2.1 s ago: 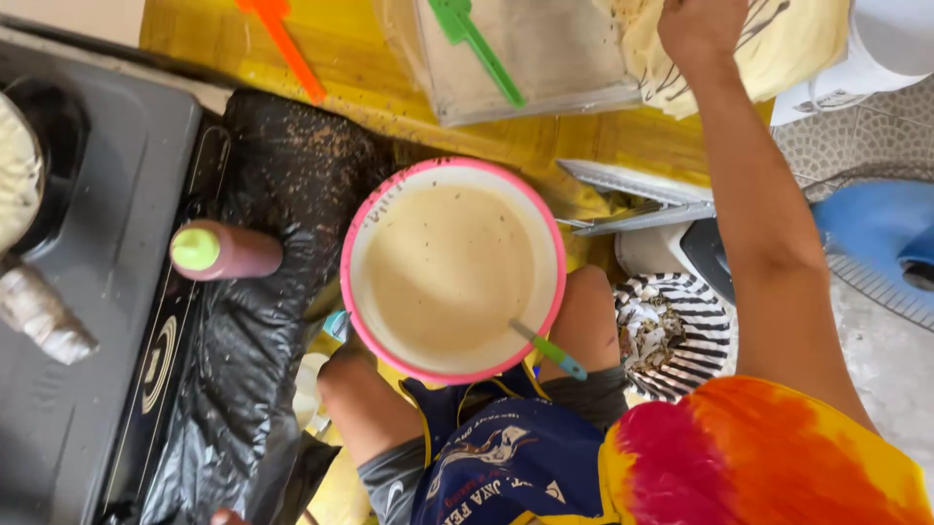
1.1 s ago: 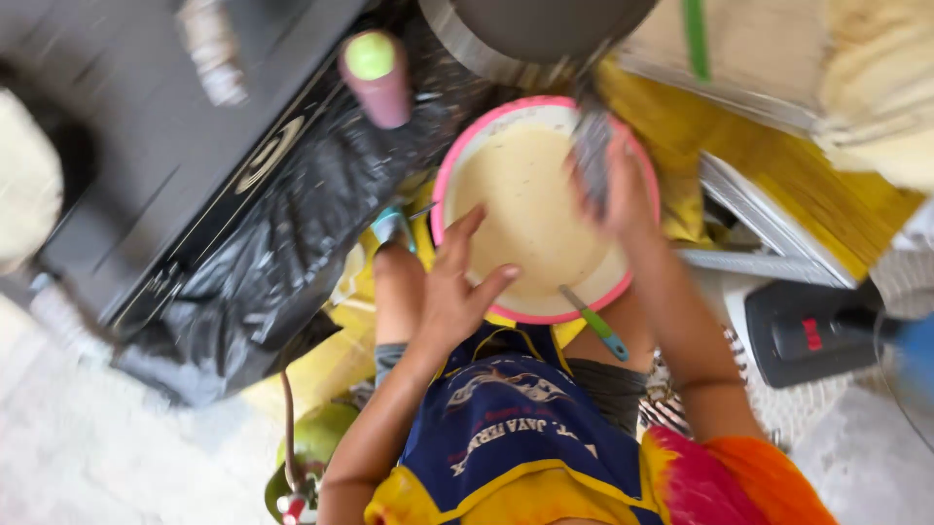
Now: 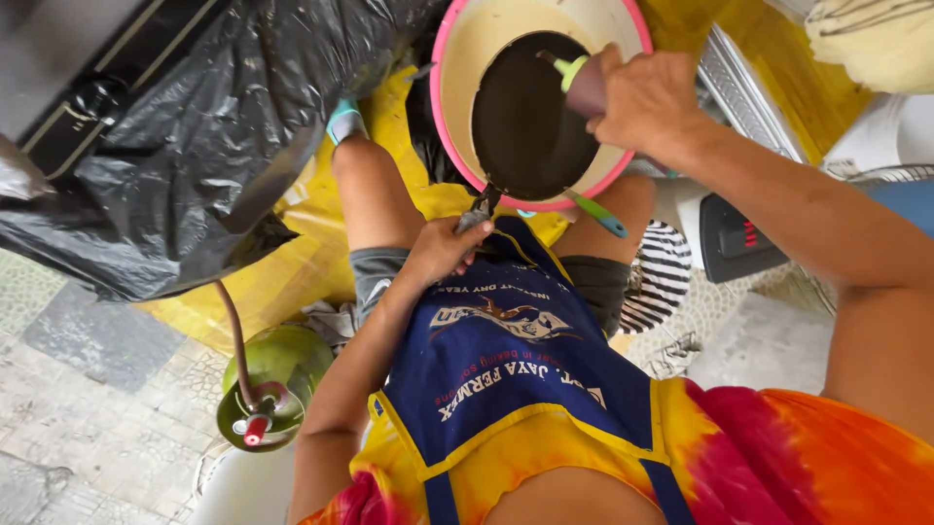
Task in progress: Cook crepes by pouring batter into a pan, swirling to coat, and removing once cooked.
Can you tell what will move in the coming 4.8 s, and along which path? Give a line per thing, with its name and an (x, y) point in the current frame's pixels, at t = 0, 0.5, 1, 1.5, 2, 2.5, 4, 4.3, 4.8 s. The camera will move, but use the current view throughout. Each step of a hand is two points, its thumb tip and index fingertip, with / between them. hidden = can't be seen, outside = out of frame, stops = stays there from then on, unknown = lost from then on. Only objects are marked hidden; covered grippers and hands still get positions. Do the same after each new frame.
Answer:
black crepe pan with wrapped handle: (534, 115) (542, 92) (108, 20) (473, 95) (515, 85) (506, 73) (577, 99) (560, 89) (572, 81)
squeeze bottle with green cap: (591, 88) (639, 153) outside hidden hidden hidden outside stops
ladle with green handle: (595, 213) (595, 213) (587, 203) (579, 193) (641, 150) (602, 107) (647, 98) (635, 104) (644, 117)
left hand: (490, 221)/(471, 244) (493, 212)/(478, 236) (313, 263)/(310, 264) (434, 227)/(416, 249) (438, 177)/(404, 177) (465, 141)/(453, 173) (501, 208)/(486, 221) (497, 191)/(481, 206) (480, 177)/(447, 170)
right hand: (580, 135)/(609, 62) (607, 162)/(642, 112) outside (597, 206)/(610, 192) (714, 193)/(710, 162) (679, 189)/(679, 147) (686, 195)/(706, 163) (671, 191)/(692, 164) (679, 204)/(693, 181)

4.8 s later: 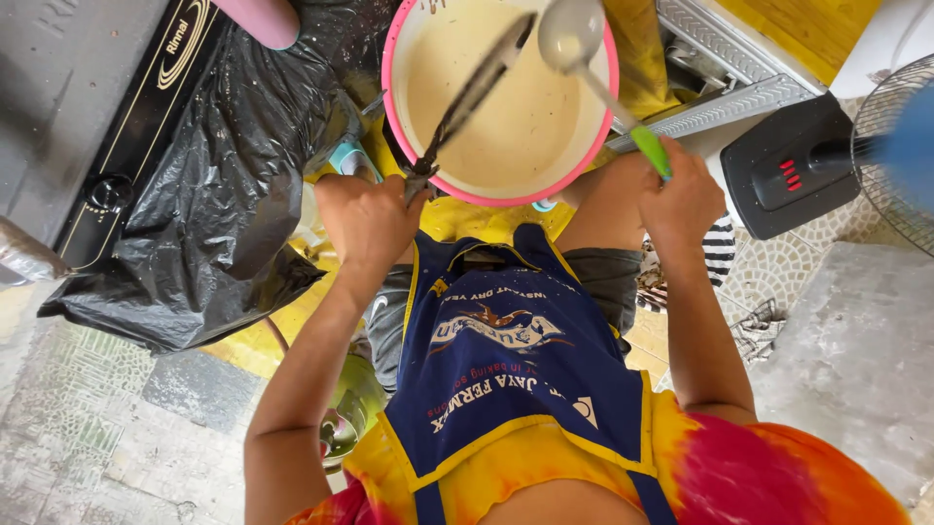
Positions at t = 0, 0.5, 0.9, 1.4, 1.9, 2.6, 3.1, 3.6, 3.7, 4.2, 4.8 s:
black crepe pan with wrapped handle: (483, 80) (498, 105) (503, 85) (456, 67) outside outside stops
black crepe pan with wrapped handle: outside outside outside outside outside outside outside outside outside (38, 190) (419, 132)
squeeze bottle with green cap: (263, 19) (263, 19) (263, 19) (263, 19) (263, 19) (263, 19) (263, 19) (263, 19) (263, 19) (263, 19) (517, 154)
ladle with green handle: (601, 90) (557, 180) (549, 184) (561, 187) (574, 190) stops
left hand: (429, 191)/(397, 192) (407, 194)/(402, 187) (414, 185)/(412, 189) (438, 191)/(422, 208) outside outside (375, 184)/(378, 224) (438, 153)/(430, 175) (469, 112)/(460, 104) (281, 290)/(247, 285) (421, 248)/(417, 268)
right hand: (650, 170)/(659, 141) (580, 198)/(574, 183) (538, 203)/(542, 182) outside unknown

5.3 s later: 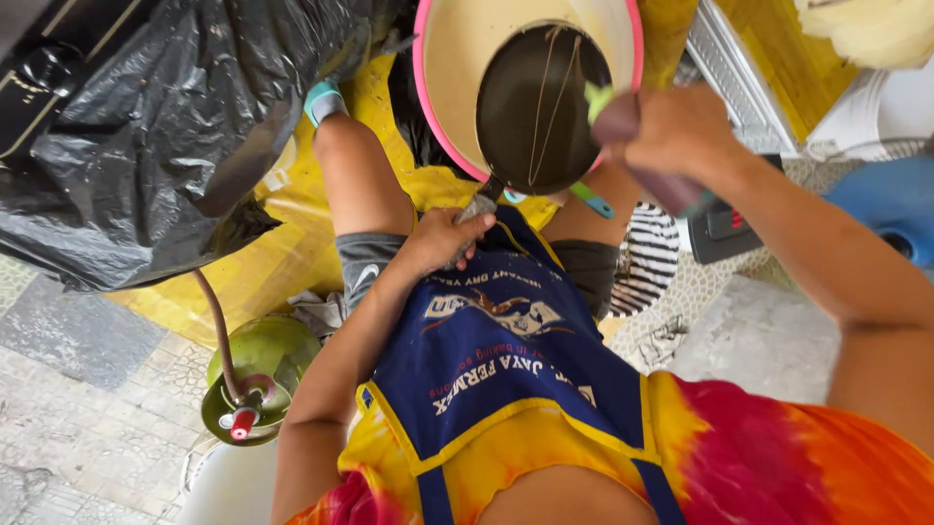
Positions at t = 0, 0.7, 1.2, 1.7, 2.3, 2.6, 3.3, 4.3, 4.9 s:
black crepe pan with wrapped handle: (543, 109) outside (455, 86) (486, 70) (488, 32) (482, 41) (553, 84) (572, 88) (550, 77)
squeeze bottle with green cap: (642, 146) outside outside stops
ladle with green handle: (590, 198) (577, 186) (569, 176) (620, 140) (591, 69) (596, 50) (605, 87) (610, 87) (562, 165)
left hand: (493, 218)/(477, 240) (291, 286)/(276, 267) (426, 221)/(404, 233) (420, 171)/(387, 165) (450, 124)/(441, 154) (437, 163)/(454, 181) (511, 147)/(496, 170) (510, 187)/(496, 199) (449, 152)/(440, 137)
right hand: (594, 172)/(628, 143) outside (593, 192)/(598, 202) (704, 187)/(689, 158) (674, 160)/(681, 121) (674, 149)/(687, 103) (659, 179)/(673, 146) (654, 170)/(676, 142) (607, 199)/(600, 176)

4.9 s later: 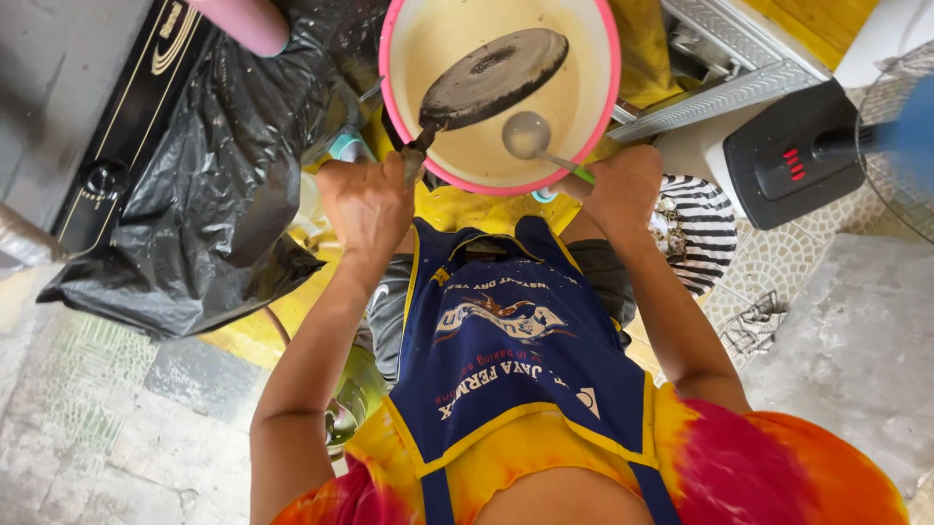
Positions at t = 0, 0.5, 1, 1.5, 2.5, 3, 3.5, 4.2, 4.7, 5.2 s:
black crepe pan with wrapped handle: (493, 79) (503, 93) (487, 89) (391, 77) outside stops
black crepe pan with wrapped handle: (26, 238) (26, 238) (26, 238) outside outside hidden hidden (14, 189) (357, 119) (479, 112)
squeeze bottle with green cap: (245, 22) (245, 22) (245, 22) (245, 22) (245, 22) (245, 22) (245, 22) (245, 22) (463, 117) (579, 105)
ladle with green handle: (552, 156) (549, 177) hidden hidden (572, 184) stops
left hand: (403, 173)/(391, 162) (407, 184)/(409, 173) (408, 183)/(412, 185) (363, 199)/(370, 211) (83, 251)/(95, 272) (245, 215)/(289, 236) (362, 136)/(370, 136) (267, 290)/(265, 300) (387, 238)/(380, 265) (467, 226)/(453, 246)
right hand: (590, 181)/(582, 160) (542, 199)/(544, 190) (246, 243)/(239, 230) outside outside unknown

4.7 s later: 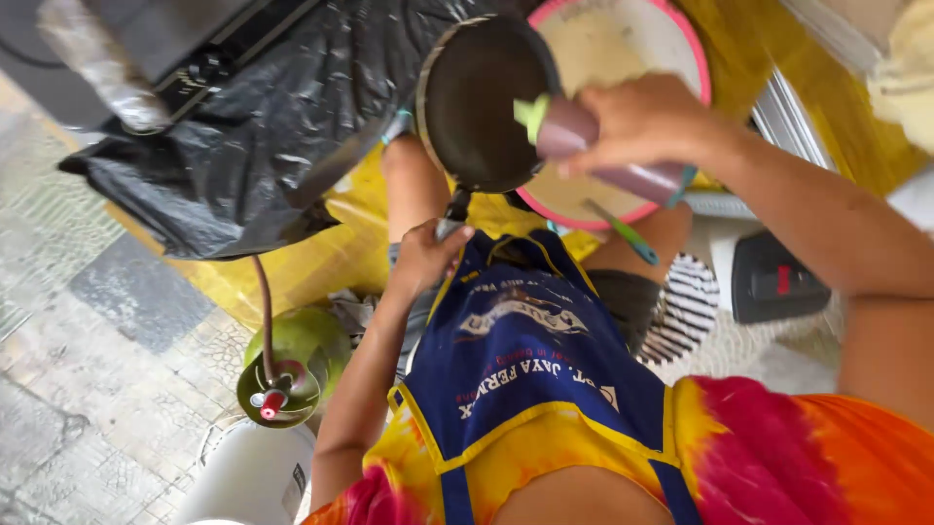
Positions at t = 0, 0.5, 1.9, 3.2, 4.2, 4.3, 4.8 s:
black crepe pan with wrapped handle: (486, 105) (598, 143) outside (750, 352) (683, 12) (683, 10) (622, 95)
squeeze bottle with green cap: (601, 146) (691, 173) outside stops
ladle with green handle: (622, 232) (622, 232) (622, 232) (622, 232) (622, 232) (622, 232) (640, 210)
left hand: (471, 229)/(452, 251) (546, 242)/(522, 255) (641, 133)/(622, 153) (686, 371)/(657, 363) (606, 177)/(588, 195) (606, 171)/(588, 189) (566, 197)/(542, 208)
right hand: (558, 174)/(593, 127) (655, 179)/(707, 153) unknown

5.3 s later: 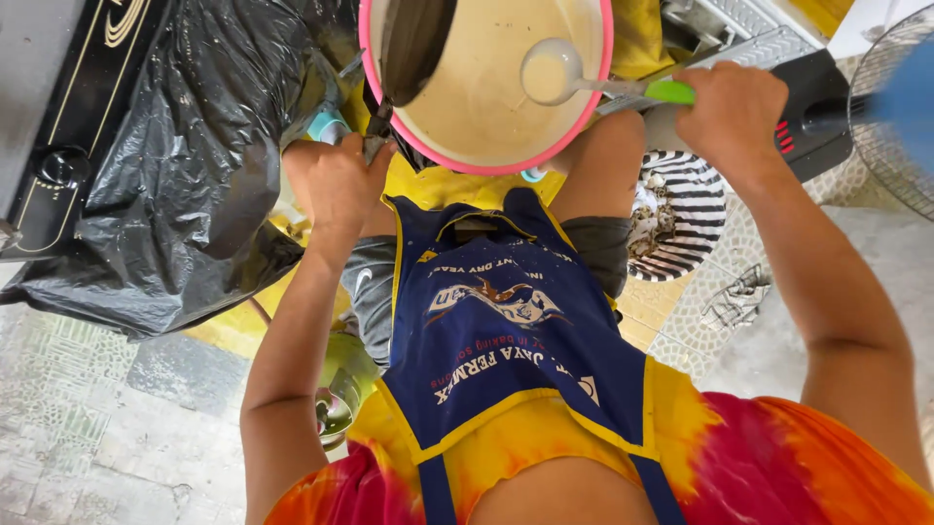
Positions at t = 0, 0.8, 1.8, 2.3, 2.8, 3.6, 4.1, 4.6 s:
black crepe pan with wrapped handle: (416, 44) outside (528, 47) (549, 32) (488, 39) (499, 37) (446, 19) outside
ladle with green handle: (606, 86) outside (568, 34) (585, 11) (633, 28) (543, 146) (511, 130) (453, 101)
left hand: (394, 148)/(359, 159) (394, 99)/(404, 134) (489, 137)/(471, 162) (494, 160)/(484, 179) (455, 154)/(431, 161) (401, 151)/(400, 155) (438, 149)/(427, 159) outside
right hand: (692, 109)/(675, 71) (655, 44)/outside (633, 108)/(640, 69) (657, 109)/(666, 65) (671, 112)/(684, 80) (559, 153)/(563, 143) outside outside

